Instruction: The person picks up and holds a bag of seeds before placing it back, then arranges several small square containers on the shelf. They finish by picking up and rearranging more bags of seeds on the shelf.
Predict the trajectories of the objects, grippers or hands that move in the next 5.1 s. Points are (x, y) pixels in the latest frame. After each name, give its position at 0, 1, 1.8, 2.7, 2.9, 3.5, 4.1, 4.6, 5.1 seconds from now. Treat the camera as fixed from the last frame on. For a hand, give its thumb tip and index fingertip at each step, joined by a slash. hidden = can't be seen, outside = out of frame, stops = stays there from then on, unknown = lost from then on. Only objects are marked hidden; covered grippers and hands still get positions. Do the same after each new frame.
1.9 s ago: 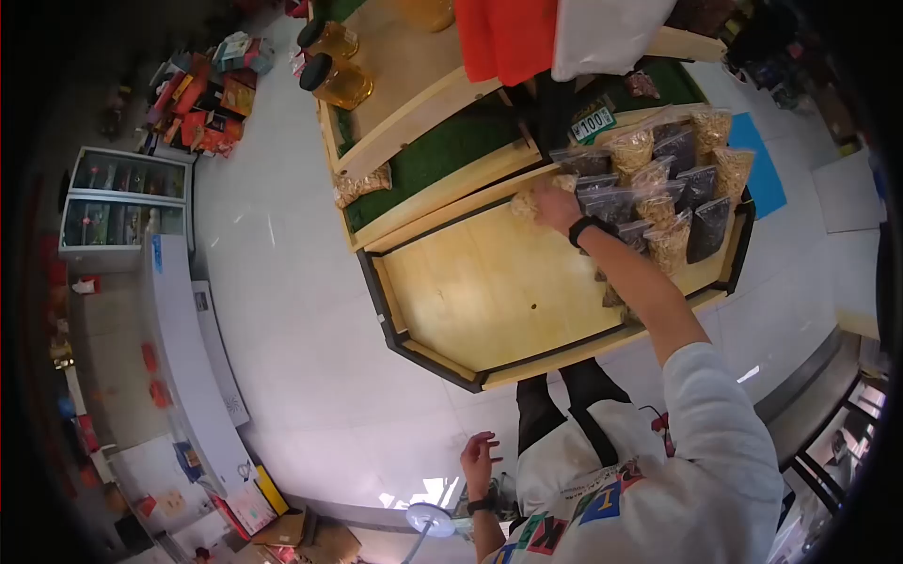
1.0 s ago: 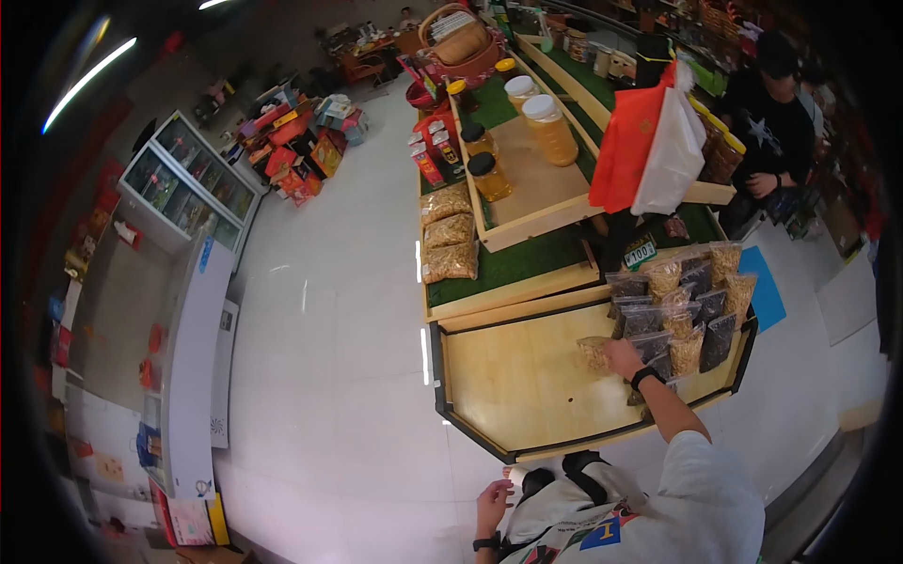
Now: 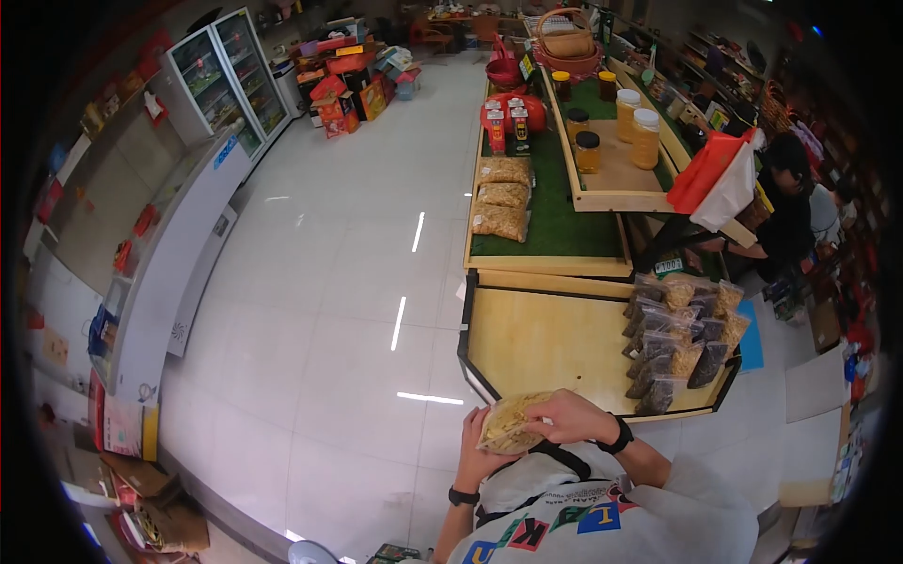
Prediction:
clear bag of pale seeds: (514, 423) (387, 441) (333, 353) (354, 287) (346, 271) (314, 253) (317, 234) (356, 200) (418, 161)
left hand: (523, 452)/(489, 407) (408, 473)/(375, 450) (340, 377)/(322, 364) (342, 299)/(340, 286) (331, 279)/(332, 269) (295, 253)/(301, 251) (300, 238)/(308, 240) (345, 201)/(347, 203) (408, 158)/(410, 159)
right hand: (529, 430)/(539, 423) (429, 421)/(425, 397) (361, 359)/(355, 329) (356, 290)/(372, 284) (343, 267)/(359, 267) (305, 246)/(323, 244) (314, 228)/(331, 224) (362, 195)/(377, 192) (419, 166)/(442, 163)

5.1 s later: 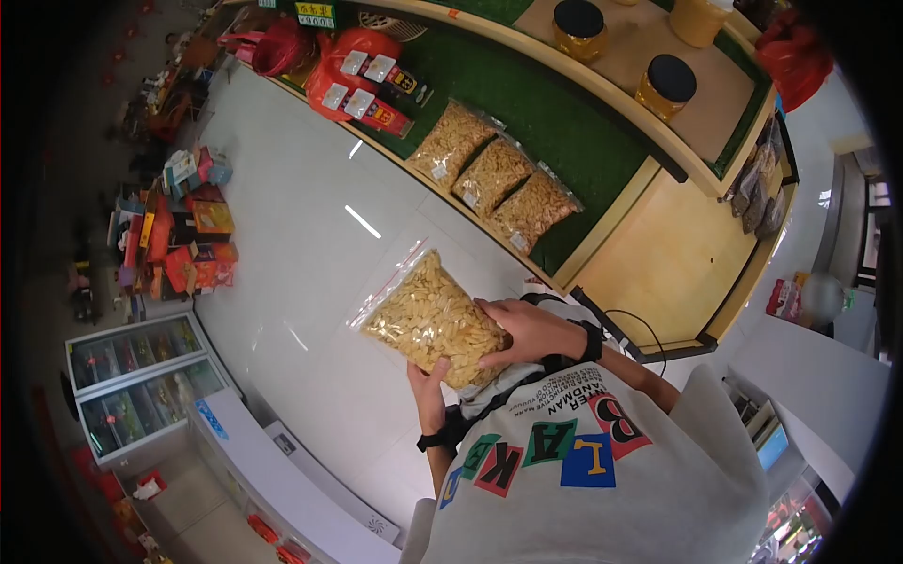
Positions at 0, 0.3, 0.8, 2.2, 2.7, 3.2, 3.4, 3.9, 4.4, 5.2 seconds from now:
clear bag of pale seeds: (432, 319) (454, 273) (461, 200) (537, 133) stops
left hand: (444, 357)/(428, 337) (457, 310)/(444, 289) (438, 214)/(441, 204) (535, 138)/(534, 150) (431, 153)/(440, 141) (385, 202)/(394, 188) (389, 201)/(397, 189) (377, 215)/(381, 206) (383, 234)/(391, 231) (354, 241)/(360, 230)
right hand: (488, 361)/(482, 301) (516, 334)/(518, 285) (519, 246)/(532, 232) (550, 147)/(556, 155) (544, 169)/(549, 171) (506, 223)/(511, 235) (486, 222)/(491, 229) (471, 256)/(477, 257) (486, 313)/(485, 312) (471, 334)/(483, 327)

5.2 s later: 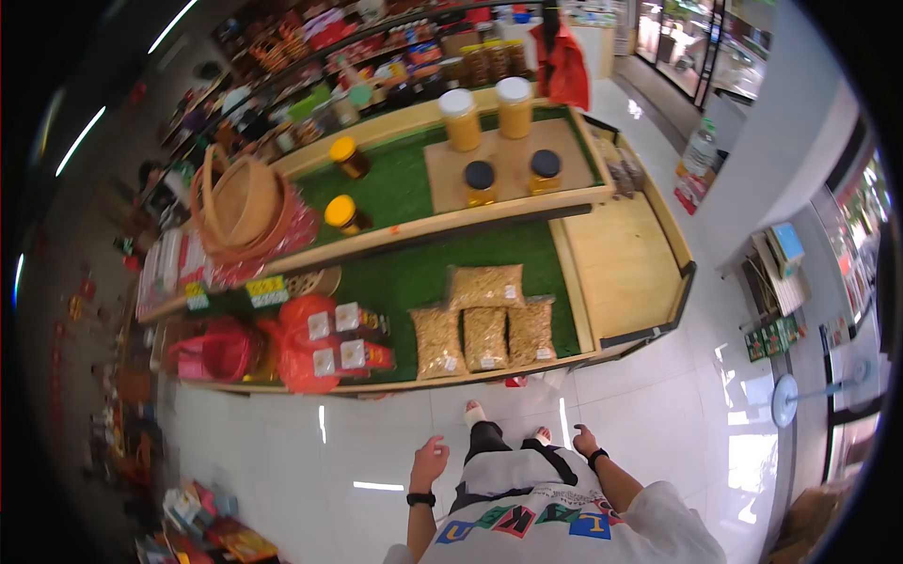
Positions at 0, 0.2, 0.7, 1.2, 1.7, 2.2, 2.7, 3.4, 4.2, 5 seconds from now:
red box with square white top: (364, 355) (364, 355) (364, 355) (364, 355) (373, 363) (382, 370) (384, 373) (382, 387) (475, 434) (534, 489)
left hand: (446, 447)/(442, 437) (434, 433)/(429, 423) (352, 393)/(344, 377) (354, 372)/(338, 351) (357, 370)/(349, 345) (364, 381)/(365, 351) (376, 385)/(372, 359) (385, 403)/(373, 373) (462, 460)/(476, 423) (523, 516)/(548, 485)
right hand: (575, 438)/(576, 427) (569, 424)/(567, 421) (495, 390)/(512, 366) (396, 365)/(393, 345) (367, 374)/(368, 339) (382, 386)/(379, 357) (386, 389)/(388, 356) (379, 397)/(376, 361) (465, 454)/(485, 430) (528, 511)/(557, 497)

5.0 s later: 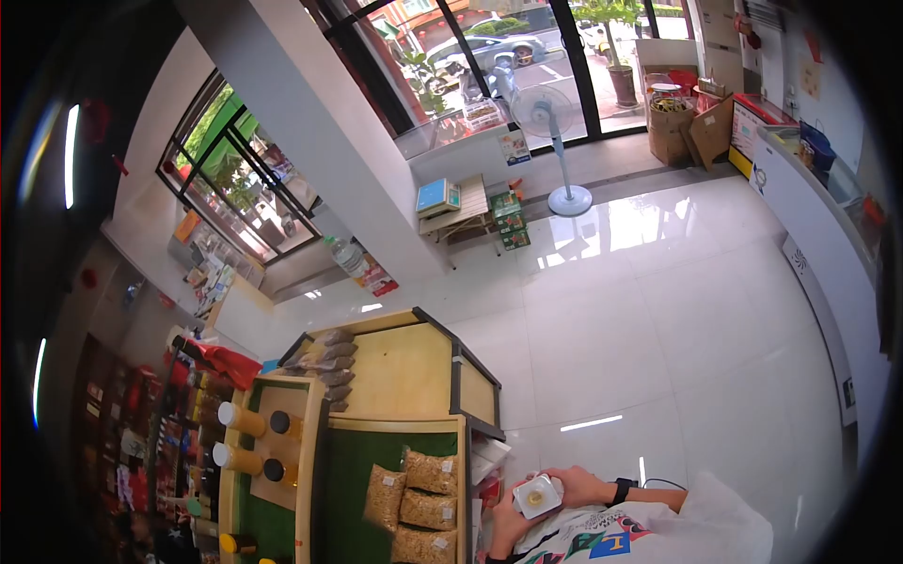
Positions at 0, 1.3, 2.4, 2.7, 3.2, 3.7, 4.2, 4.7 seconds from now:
red box with square white top: (536, 495) (480, 417) (459, 363) (463, 334) (480, 312) (483, 310) (459, 303) (431, 311)
left hand: (551, 508)/(524, 485) (489, 428)/(470, 407) (468, 367)/(448, 359) (474, 333)/(454, 331) (490, 309)/(468, 310) (491, 306)/(470, 305) (471, 302)/(452, 305) (438, 309)/(421, 311)
right hand: (549, 503)/(541, 477) (489, 432)/(486, 402) (472, 372)/(461, 356) (476, 343)/(466, 329) (493, 318)/(479, 307) (495, 316)/(483, 305) (471, 306)/(458, 299) (442, 312)/(434, 307)

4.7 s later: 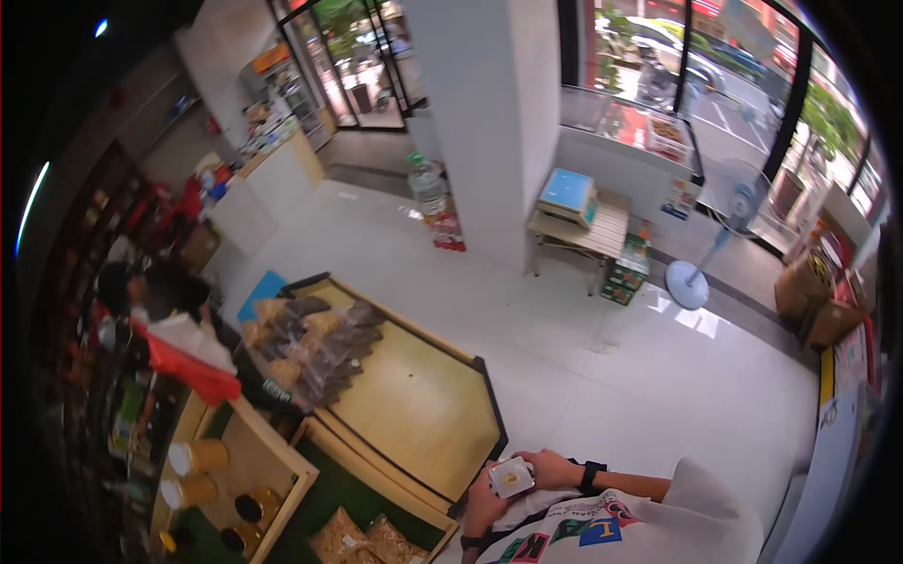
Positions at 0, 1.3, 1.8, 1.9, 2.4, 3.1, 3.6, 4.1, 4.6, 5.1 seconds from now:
red box with square white top: (511, 478) (453, 469) (427, 468) (421, 468) (408, 466) stops
left hand: (522, 490)/(498, 465) (446, 480)/(420, 470) (416, 476)/(392, 465) (409, 475)/(386, 464) (392, 475)/(371, 465) (408, 483)/(381, 480) (409, 488)/(386, 482) (451, 505)/(447, 499) (513, 534)/(510, 530) (544, 534)/(540, 534)
right hand: (524, 489)/(515, 462) (453, 476)/(434, 458) (429, 470)/(411, 453) (421, 467)/(403, 451) (410, 468)/(392, 452) (420, 459)/(415, 453) (509, 420)/(510, 419) (509, 430)/(509, 429) (527, 448)/(528, 447) (585, 453)/(586, 452)

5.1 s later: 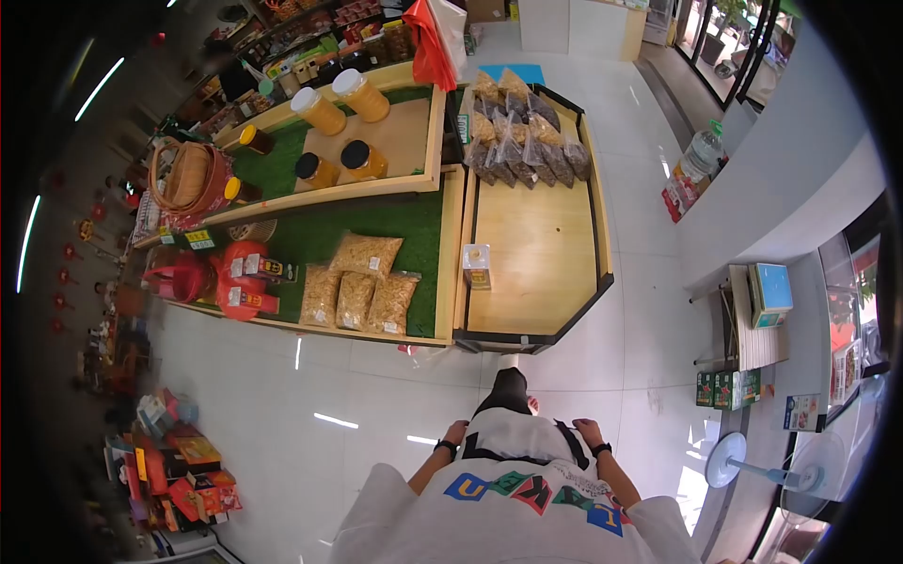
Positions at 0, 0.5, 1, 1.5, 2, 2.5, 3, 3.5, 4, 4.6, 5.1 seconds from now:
left hand: (474, 426)/(471, 423) (456, 448)/(452, 449) (412, 489)/(413, 487) (394, 497)/(394, 497) (390, 504)/(395, 502) (357, 474)/(359, 472) (310, 439)/(313, 434) (291, 402)/(294, 399) (274, 394)/(274, 390) (247, 396)/(248, 392) (231, 405)/(233, 400)
right hand: (572, 422)/(571, 424) (555, 429)/(555, 428) (485, 427)/(490, 424) (394, 427)/(400, 424) (369, 435)/(379, 432) (324, 411)/(325, 409) (317, 366)/(314, 364) (319, 349)/(314, 349) (311, 361)/(308, 362) (266, 366)/(268, 365) (250, 373)/(256, 374)

